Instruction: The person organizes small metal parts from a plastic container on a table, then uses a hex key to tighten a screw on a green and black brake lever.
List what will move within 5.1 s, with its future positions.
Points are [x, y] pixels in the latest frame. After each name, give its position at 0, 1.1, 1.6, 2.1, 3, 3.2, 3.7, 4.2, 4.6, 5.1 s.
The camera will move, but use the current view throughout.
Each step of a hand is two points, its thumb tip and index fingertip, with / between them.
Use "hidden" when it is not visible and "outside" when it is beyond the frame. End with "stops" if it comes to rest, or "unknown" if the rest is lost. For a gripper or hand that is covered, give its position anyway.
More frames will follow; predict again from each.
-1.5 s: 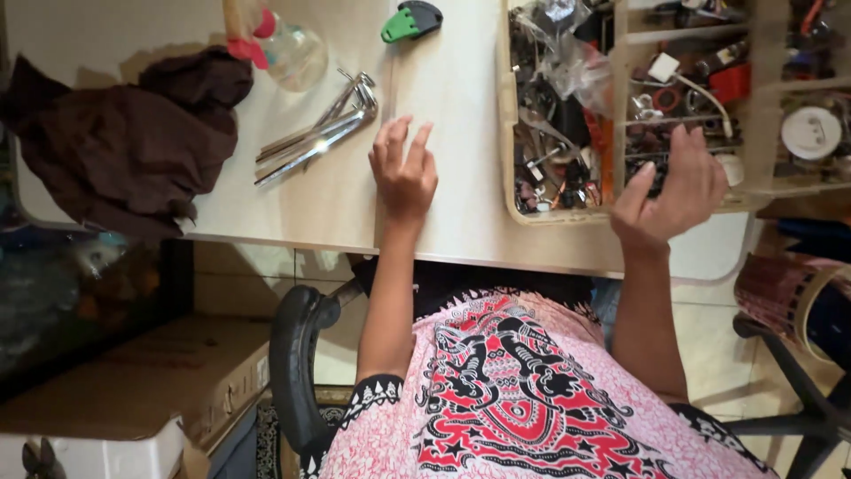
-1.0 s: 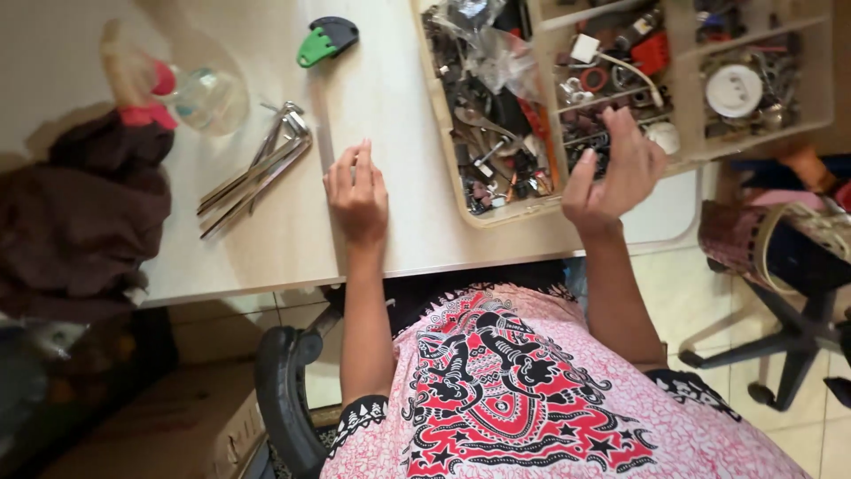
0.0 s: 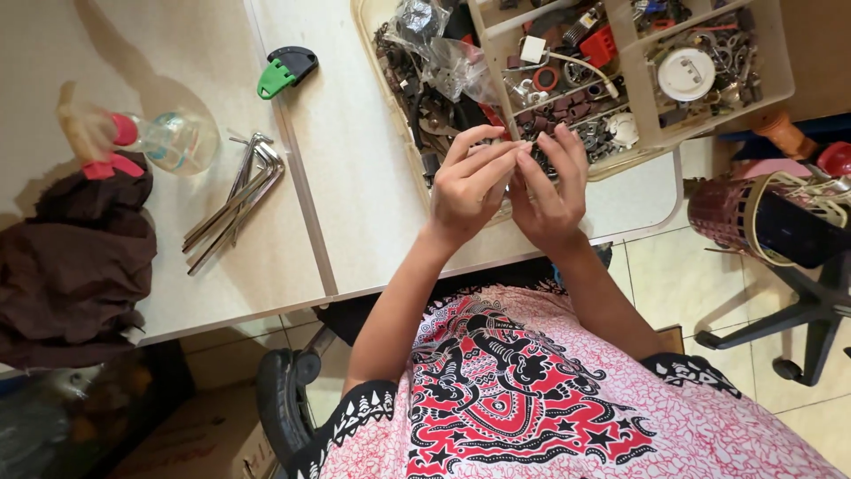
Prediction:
green and black hex key holder: [287, 72] [287, 72] [287, 72] [287, 72] [287, 72] [287, 72] [287, 72] [314, 88] [366, 269] [367, 299]
left hand: [512, 160]/[521, 144] [532, 177]/[532, 155] [533, 165]/[534, 150] [534, 167]/[535, 156] [531, 166]/[530, 160] [532, 162]/[532, 158] [417, 131]/[416, 127] [326, 94]/[294, 69] [380, 278]/[354, 244] [365, 306]/[360, 249]
right hand: [519, 168]/[522, 154] [533, 175]/[549, 172] [545, 165]/[550, 160] [583, 118]/[592, 109] [567, 117]/[577, 99] [565, 116]/[579, 93] [538, 171]/[542, 145] [532, 178]/[535, 154] [417, 286]/[424, 249] [400, 300]/[388, 273]

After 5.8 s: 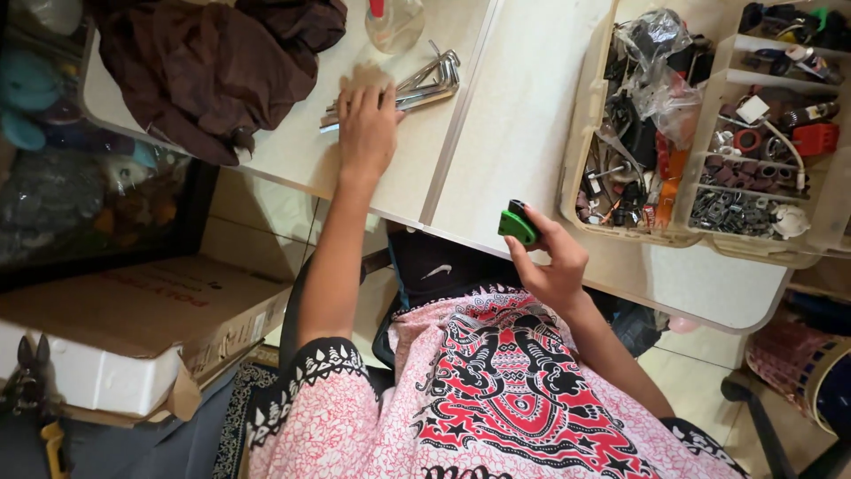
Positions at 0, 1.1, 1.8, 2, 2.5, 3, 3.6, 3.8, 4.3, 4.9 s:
green and black hex key holder: [519, 224] [521, 209] [524, 207] [534, 205] [589, 191] [626, 195] [633, 211] [644, 217] [657, 226] [582, 217]
tiny silver hex key: hidden hidden [424, 113] [415, 129] [540, 155] [604, 146] [639, 175] [654, 181] hidden hidden
thick silver hex key: [415, 100] [440, 118] [453, 138] stops
left hand: [401, 116]/[391, 85] [435, 136]/[429, 125] [417, 126]/[404, 94] [411, 146]/[401, 119] [548, 178]/[555, 166] [607, 170]/[616, 155] [635, 191]/[654, 161] [645, 196]/[683, 149] [655, 241]/[688, 223] [586, 231]/[602, 211]
right hand: [510, 237]/[528, 206] [513, 225]/[533, 195] [515, 224]/[533, 194] [523, 222]/[544, 192] [571, 213]/[603, 180] [599, 215]/[636, 180] [600, 225]/[636, 188] [611, 228]/[648, 193] [625, 242]/[664, 212] [568, 239]/[598, 210]

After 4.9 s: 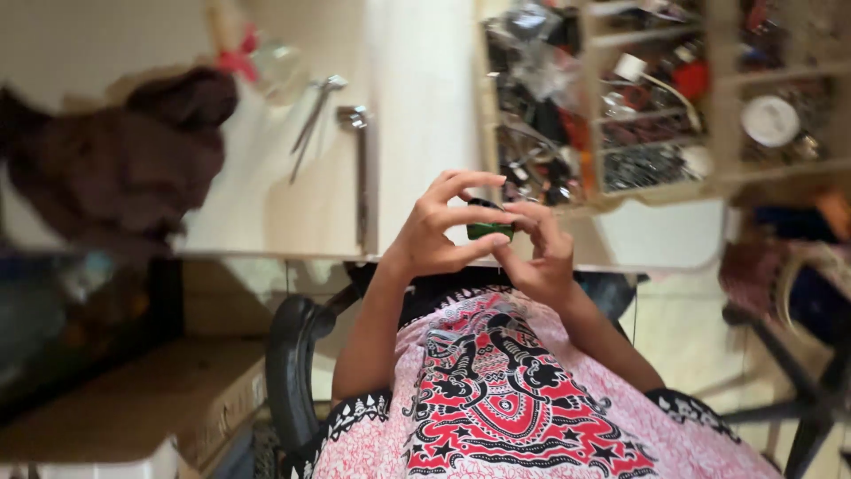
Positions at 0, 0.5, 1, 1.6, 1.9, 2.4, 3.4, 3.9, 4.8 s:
green and black hex key holder: [489, 222] [437, 225] [441, 218] [470, 205] [487, 201] [493, 201] [528, 204] [551, 215] [525, 212]
thin silver hex key: [319, 121] [319, 121] [325, 105] [394, 170] [440, 153] [449, 157] [527, 166] [546, 196] hidden
left hand: [496, 236]/[502, 213] [315, 136]/[309, 124] [321, 146]/[299, 119] [390, 174]/[392, 158] [463, 194]/[462, 172] [473, 192]/[467, 167] [517, 185]/[526, 146] [536, 194]/[552, 175] [523, 234]/[527, 203]
right hand: [492, 241]/[510, 206] [442, 244]/[452, 209] [444, 237]/[456, 200] [471, 224]/[488, 190] [483, 217]/[501, 183] [487, 218]/[504, 182] [524, 225]/[543, 192] [547, 233]/[570, 201] [519, 230]/[548, 194]

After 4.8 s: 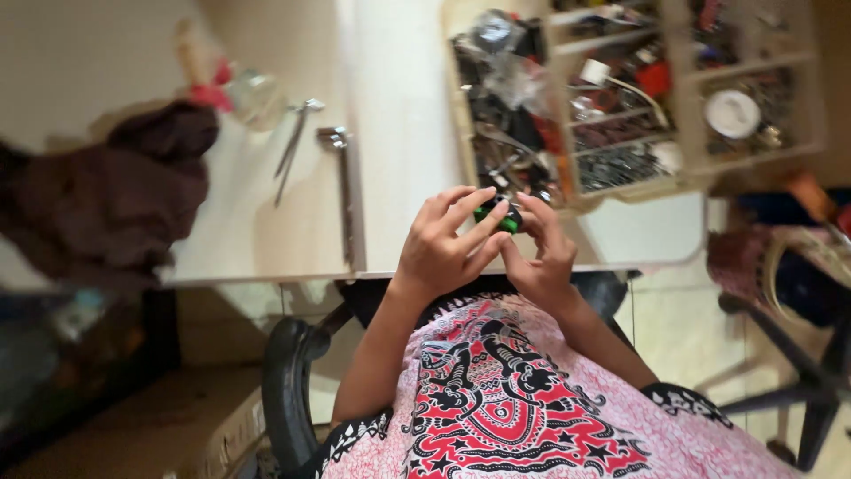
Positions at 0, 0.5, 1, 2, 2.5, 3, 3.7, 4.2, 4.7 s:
green and black hex key holder: [500, 216] [445, 221] [444, 217] [462, 195] [470, 200] [473, 203] [472, 204] [475, 202] [448, 217]
small silver hex key: hidden hidden [288, 143] [390, 164] [443, 197] [461, 243] [395, 174] [436, 195] [452, 224]
left hand: [499, 238]/[500, 207] [294, 169]/[267, 143] [281, 178]/[277, 166] [429, 196]/[382, 149] [440, 207]/[440, 188] [437, 196]/[429, 188] [352, 139]/[354, 124] [413, 172]/[416, 164] [430, 244]/[422, 231]
right hand: [497, 234]/[521, 196] [450, 240]/[466, 199] [449, 235]/[464, 196] [467, 214]/[477, 176] [473, 218]/[486, 179] [473, 220]/[485, 182] [479, 220]/[489, 184] [480, 220]/[492, 183] [456, 234]/[462, 198]

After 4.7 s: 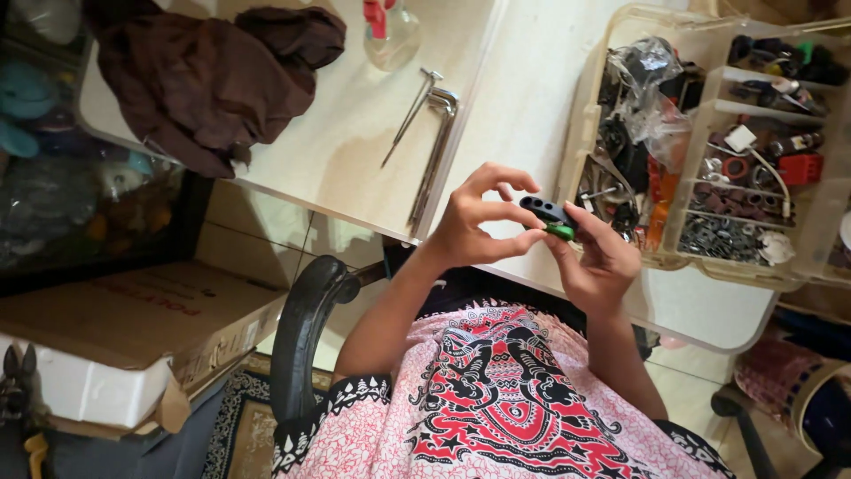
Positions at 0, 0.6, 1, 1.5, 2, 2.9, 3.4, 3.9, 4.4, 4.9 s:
green and black hex key holder: [549, 218] [554, 213] [568, 203] [574, 204] [608, 213] [605, 243] [573, 233] [593, 223] [595, 225] [595, 237]
small silver hex key: [551, 226] [541, 221] [557, 212] [562, 214] [591, 218] hidden hidden hidden hidden hidden
slim silver hex key: [414, 109] [457, 118] [497, 125] [569, 140] [637, 169] hidden hidden hidden hidden hidden
medium silver hex key: [408, 122] [408, 122] [408, 122] [408, 122] [408, 122] [408, 122] [436, 102] [414, 131] [556, 164] [581, 175]
left hand: [534, 236]/[538, 220] [426, 91]/[416, 91] [431, 73]/[423, 72] [559, 136]/[562, 75] [615, 170]/[629, 126] [605, 246]/[617, 225] [428, 126]/[414, 109] [418, 137]/[409, 130] [554, 165]/[565, 159] [574, 191]/[586, 185]
right hand: [550, 237]/[573, 206] [553, 229]/[579, 198] [566, 222]/[595, 190] [572, 222]/[602, 190] [600, 231]/[638, 204] [587, 256]/[617, 230] [570, 251]/[597, 222] [589, 243]/[618, 216] [598, 240]/[622, 209] [598, 253]/[618, 221]

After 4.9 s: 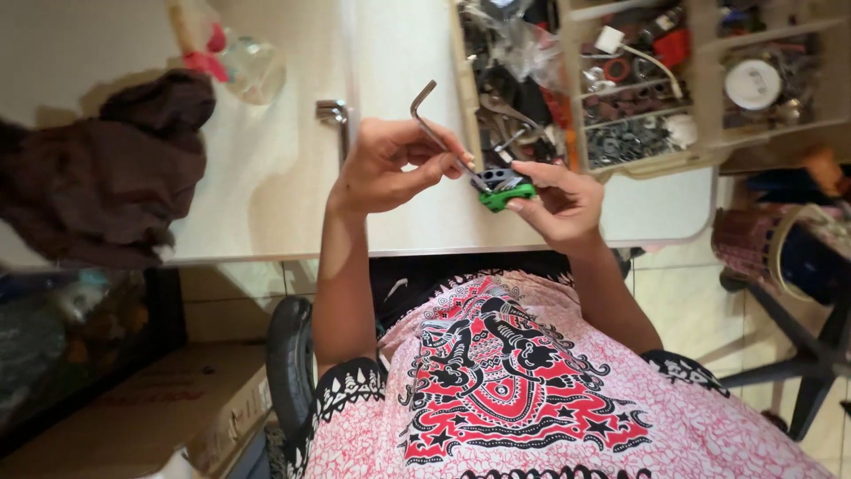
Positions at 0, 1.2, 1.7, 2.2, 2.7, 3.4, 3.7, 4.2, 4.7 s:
green and black hex key holder: [504, 189] [511, 194] [506, 189] [507, 187] [501, 202] [522, 209] [511, 207] [491, 206] [501, 204]
medium silver hex key: [445, 144] [522, 226] [519, 228] hidden hidden hidden hidden hidden hidden
long silver hex key: hidden hidden hidden [292, 132] [415, 142] [490, 150] [495, 172] [508, 204] [520, 230]
large silver hex key: hidden hidden hidden [328, 172] [328, 172] hidden hidden hidden [340, 140]
left hand: [449, 161]/[457, 150] [485, 201]/[498, 177] [349, 166]/[333, 165] [314, 157]/[313, 153] [434, 152]/[434, 139] [494, 159]/[459, 89] [478, 167]/[486, 136] [400, 155]/[392, 146] [335, 154]/[332, 154]
right hand: [514, 203]/[518, 165] [513, 211]/[524, 172] [514, 207]/[524, 172] [515, 203]/[525, 166] [512, 216]/[516, 180] [530, 223]/[536, 188] [523, 222]/[529, 188] [502, 221]/[506, 189] [508, 217]/[514, 186]

